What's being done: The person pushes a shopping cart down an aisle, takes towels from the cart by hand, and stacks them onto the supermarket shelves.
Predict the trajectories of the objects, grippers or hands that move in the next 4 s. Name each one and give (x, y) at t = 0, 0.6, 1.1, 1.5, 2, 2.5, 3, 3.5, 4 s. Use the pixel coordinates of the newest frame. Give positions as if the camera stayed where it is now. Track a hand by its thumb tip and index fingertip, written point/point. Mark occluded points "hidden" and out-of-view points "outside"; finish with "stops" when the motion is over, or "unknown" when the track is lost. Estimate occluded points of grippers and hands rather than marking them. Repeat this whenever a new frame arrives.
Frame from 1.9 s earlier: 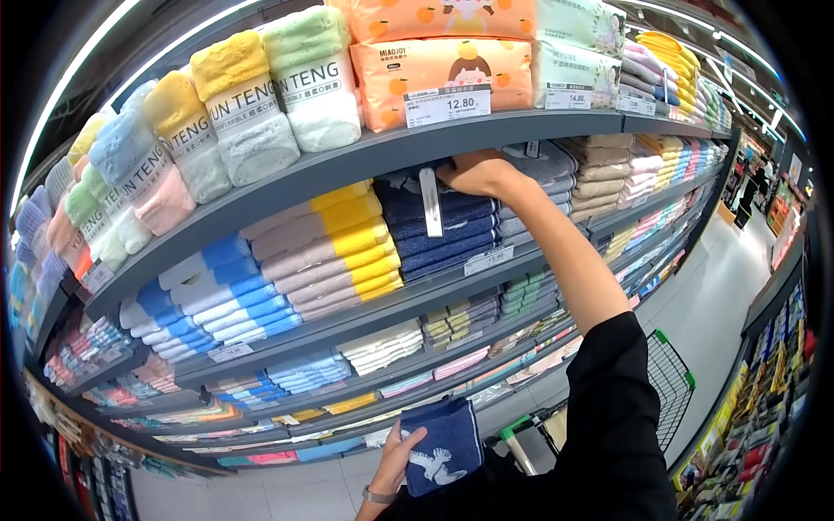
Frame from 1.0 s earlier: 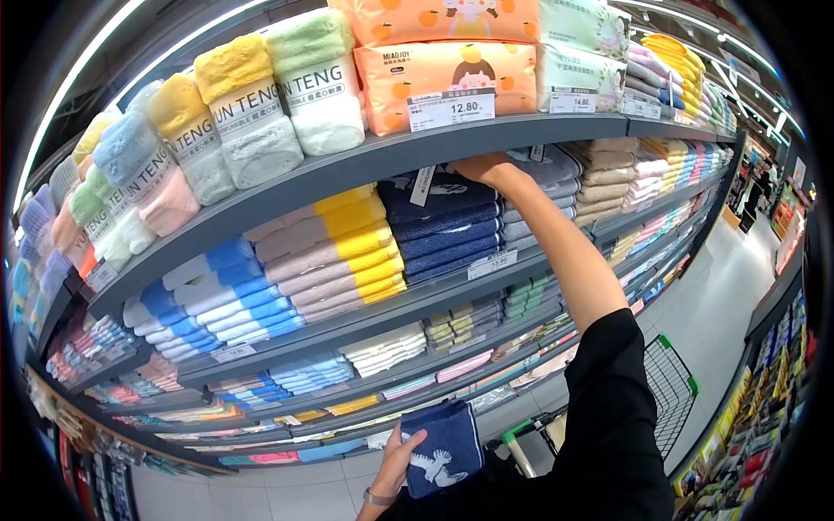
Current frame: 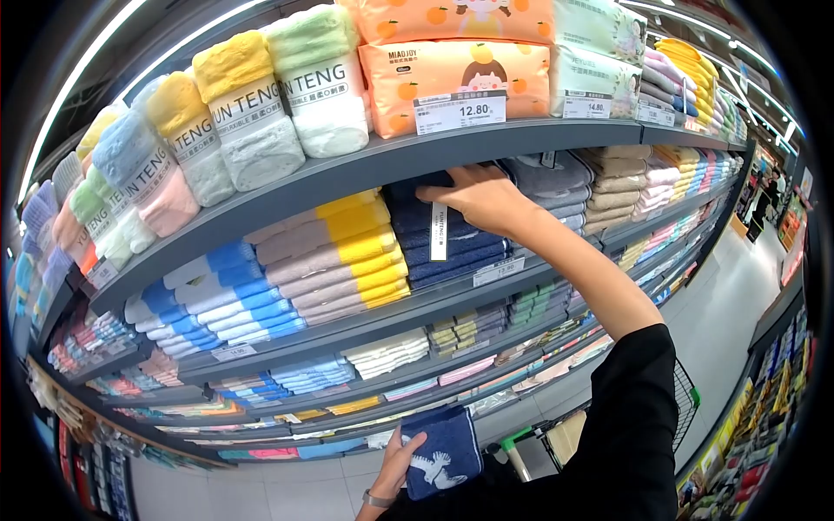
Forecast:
right hand: (461, 192)/(421, 191) (450, 176)/(452, 163) (451, 158)/(452, 144) (449, 174)/(449, 154) (440, 177)/(436, 158) (440, 191)/(447, 153) (443, 205)/(441, 160) (420, 190)/(424, 158) (433, 211)/(425, 184)

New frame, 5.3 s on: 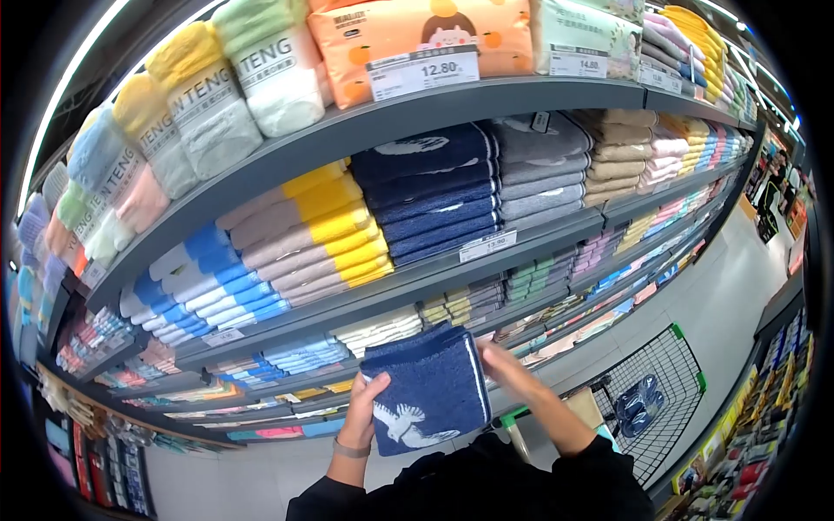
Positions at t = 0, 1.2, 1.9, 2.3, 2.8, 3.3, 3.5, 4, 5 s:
navy towel with white bird pattern: (426, 391) (441, 376) (463, 365) (479, 368) (549, 190) (491, 157) (471, 160) (483, 147) (444, 144)
left hand: (387, 376)/(388, 358) (401, 366)/(394, 355) (377, 398)/(400, 399) (429, 373)/(439, 350) (519, 148)/(513, 152) (427, 107)/(412, 99) (409, 110)/(393, 97) (409, 182)/(395, 151) (477, 179)/(445, 142)
right hand: (484, 349)/(464, 342) (486, 397)/(499, 363) (504, 369)/(493, 356) (522, 369)/(511, 348) (611, 176)/(577, 171) (562, 135)/(547, 136) (530, 134)/(516, 128) (526, 114)/(517, 107) (487, 87)/(478, 90)

